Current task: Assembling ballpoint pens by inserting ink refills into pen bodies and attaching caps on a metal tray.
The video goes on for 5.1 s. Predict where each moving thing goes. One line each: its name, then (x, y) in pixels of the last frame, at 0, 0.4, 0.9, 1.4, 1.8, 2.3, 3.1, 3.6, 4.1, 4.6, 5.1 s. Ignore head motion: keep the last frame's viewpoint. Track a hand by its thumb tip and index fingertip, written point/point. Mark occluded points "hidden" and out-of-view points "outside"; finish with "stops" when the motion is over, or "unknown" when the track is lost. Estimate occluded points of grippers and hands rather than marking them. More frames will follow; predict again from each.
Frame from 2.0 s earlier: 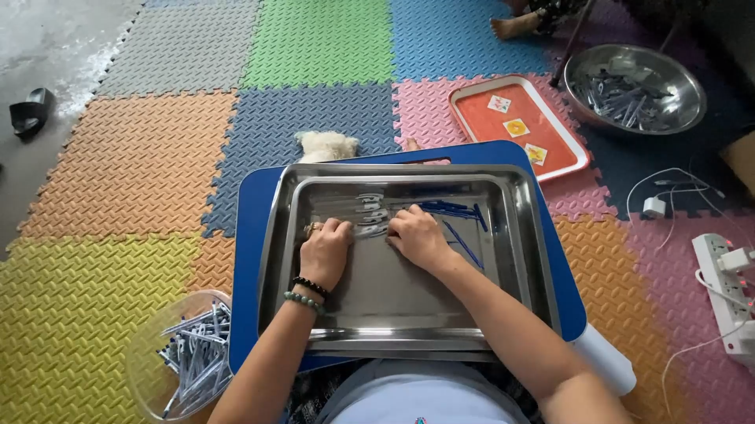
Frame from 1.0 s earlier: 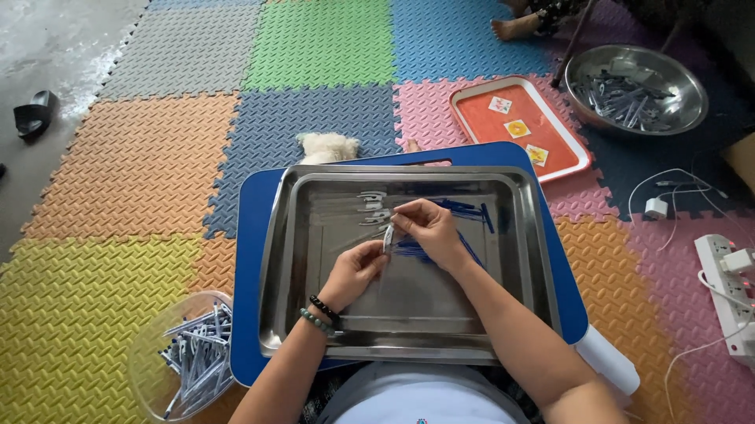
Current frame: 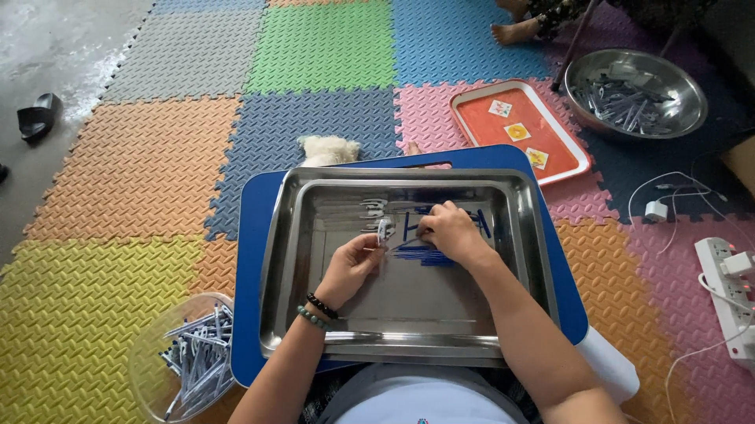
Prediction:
clear pen body with white clip: (382, 240) (380, 249) (379, 247) (382, 249) (385, 255) (391, 262) (374, 244) (382, 249) (388, 254) (387, 250) (382, 242)
thin ink refill: (409, 243) (407, 244) (405, 222) (412, 211) (409, 221) (409, 229) hidden hidden hidden hidden hidden
blue pen plunger: hidden hidden hidden hidden hidden hidden (398, 232) (394, 229) (404, 219) (402, 214) (396, 224)
left hand: (382, 251)/(386, 239) (381, 254)/(368, 214) (383, 260)/(374, 216) (386, 263)/(379, 225) (390, 269)/(388, 233) (388, 279)/(397, 241) (380, 252)/(370, 215) (384, 262)/(384, 228) (388, 267)/(392, 235) (387, 262)/(394, 239) (380, 255)/(386, 234)
right hand: (424, 236)/(424, 234) (421, 238)/(422, 234) (419, 222)/(418, 216) (434, 200)/(437, 199) (432, 195)/(426, 205) (419, 205)/(410, 200) (406, 235)/(407, 232) (402, 237)/(397, 229) (404, 218)/(408, 205) (402, 219)/(401, 202) (405, 226)/(401, 223)

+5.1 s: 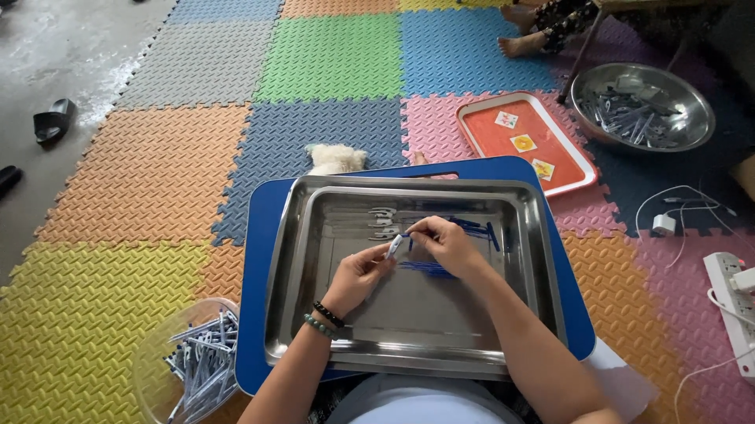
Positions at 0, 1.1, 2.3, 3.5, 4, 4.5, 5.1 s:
clear pen body with white clip: (390, 252) (394, 256) (377, 239) hidden hidden hidden hidden
clear pen body with white clip: hidden hidden (383, 247) (380, 245) (398, 250) (398, 249) (385, 240)
left hand: (388, 265)/(394, 244) (386, 266)/(394, 255) (367, 252)/(374, 245) (366, 251)/(368, 248) (389, 275)/(398, 258) (389, 274)/(396, 259) (387, 264)/(390, 249)
right hand: (414, 237)/(410, 234) (413, 234)/(410, 236) (425, 213)/(417, 214) (424, 223)/(420, 219) (410, 224)/(411, 219) (410, 225)/(412, 222) (468, 259)/(476, 254)

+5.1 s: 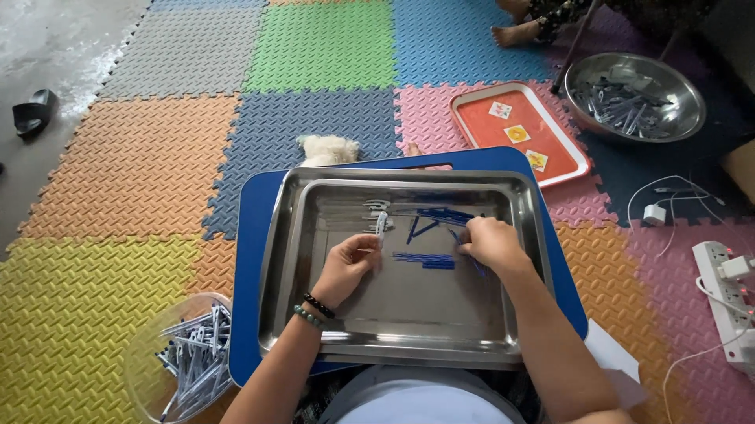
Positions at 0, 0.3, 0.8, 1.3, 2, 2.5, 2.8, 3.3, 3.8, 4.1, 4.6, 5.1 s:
clear pen body with white clip: (379, 232) (380, 233) (384, 234) (395, 242) (391, 237) (372, 231) (378, 233) (386, 235) (394, 244) stops
thin ink refill: (458, 238) (443, 229) (411, 210) (416, 213) hidden hidden hidden hidden hidden hidden hidden hidden
blue pen plunger: (412, 230) (412, 230) (412, 230) (412, 230) (412, 230) (412, 230) (412, 230) (408, 209) (411, 223) (413, 220) (413, 219) hidden
left hand: (380, 256)/(383, 241) (381, 257)/(385, 241) (380, 256)/(383, 240) (384, 260)/(390, 245) (382, 259)/(391, 245) (371, 242)/(373, 230) (375, 245)/(378, 233) (382, 253)/(386, 240) (380, 258)/(387, 245) stops
right hand: (462, 250)/(470, 245) (439, 227)/(440, 223) (424, 208)/(421, 204) (420, 204)/(416, 205) (414, 201)/(408, 181) (428, 236)/(426, 224) (418, 220)/(416, 211) (412, 218)/(408, 202) (415, 216)/(407, 211) (419, 208)/(419, 198) (417, 211)/(415, 212) (414, 218)/(410, 220)

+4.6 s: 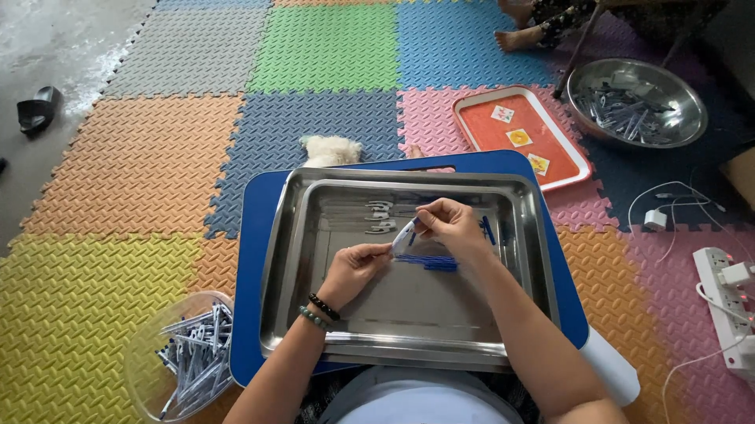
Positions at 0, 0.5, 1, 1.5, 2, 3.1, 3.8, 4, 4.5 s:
clear pen body with white clip: (399, 244) (399, 242) (373, 227) (198, 291) hidden hidden hidden hidden hidden
clear pen body with white clip: hidden hidden hidden (370, 229) (370, 229) (393, 249) (400, 258) (399, 258) (389, 251)
left hand: (386, 259)/(391, 248) (386, 260)/(394, 248) (365, 247)/(369, 233) (199, 311)/(196, 302) (314, 225)/(319, 214) (389, 269)/(386, 221) (399, 275)/(398, 234) (399, 273)/(399, 234) (392, 262)/(389, 221)
right hand: (421, 212)/(418, 213) (417, 219)/(414, 220) (420, 215)/(415, 210) (422, 230)/(421, 230) (416, 241)/(424, 238) (414, 228)/(415, 222) (401, 229)/(402, 225) (399, 233)/(401, 229) (451, 235)/(449, 231)

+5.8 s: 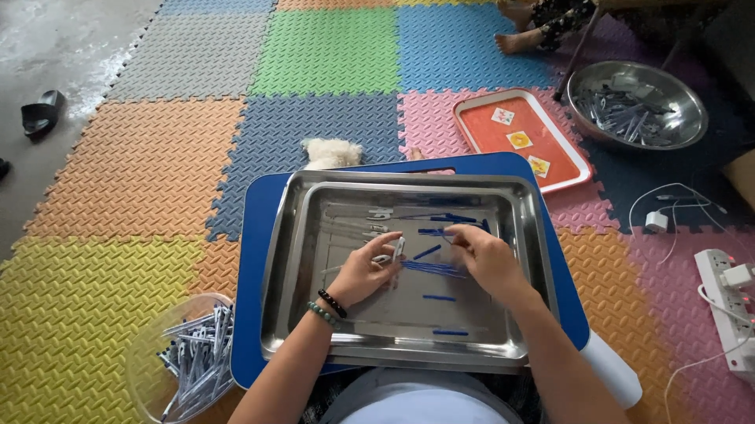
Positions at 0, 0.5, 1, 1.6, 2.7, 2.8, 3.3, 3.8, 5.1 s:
thin ink refill: (436, 236) (426, 243) (416, 240) hidden hidden hidden hidden hidden hidden
blue pen plunger: (427, 252) (427, 252) (427, 252) (419, 235) (422, 238) (421, 238) (420, 243) hidden hidden
left hand: (400, 268)/(401, 235) (400, 272)/(403, 238) (402, 279)/(410, 246) (398, 272)/(402, 238) (400, 273)/(408, 256) (400, 272)/(408, 257) (398, 270)/(406, 254) (394, 265)/(401, 256) (394, 263)/(401, 251)
right hand: (455, 252)/(448, 237) (451, 247)/(444, 243) (413, 235)/(405, 228) (422, 242)/(421, 236) (430, 229)/(428, 227) (429, 230)/(425, 230) (423, 235)/(420, 242) (425, 230)/(423, 245) (429, 232)/(438, 253)

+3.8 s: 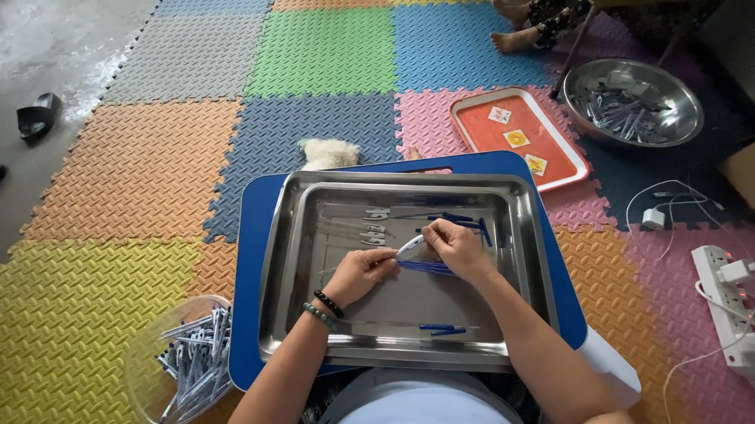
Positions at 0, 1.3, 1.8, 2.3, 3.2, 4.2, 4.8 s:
clear pen body with white clip: (401, 251) (404, 254) (307, 237) (271, 232) hidden hidden hidden
clear pen body with white clip: hidden hidden (372, 262) (372, 262) (372, 262) (402, 255) (401, 255)
left hand: (393, 263)/(400, 254) (393, 262)/(400, 249) (306, 258)/(305, 241) (284, 258)/(273, 235) (309, 241)/(311, 226) (394, 265)/(400, 252) (391, 266)/(399, 254)
right hand: (424, 228)/(422, 243) (428, 230)/(437, 251) (409, 260)/(407, 252) (408, 263)/(408, 259) (420, 240)/(422, 241) (427, 230)/(427, 232) (422, 237)/(418, 238)

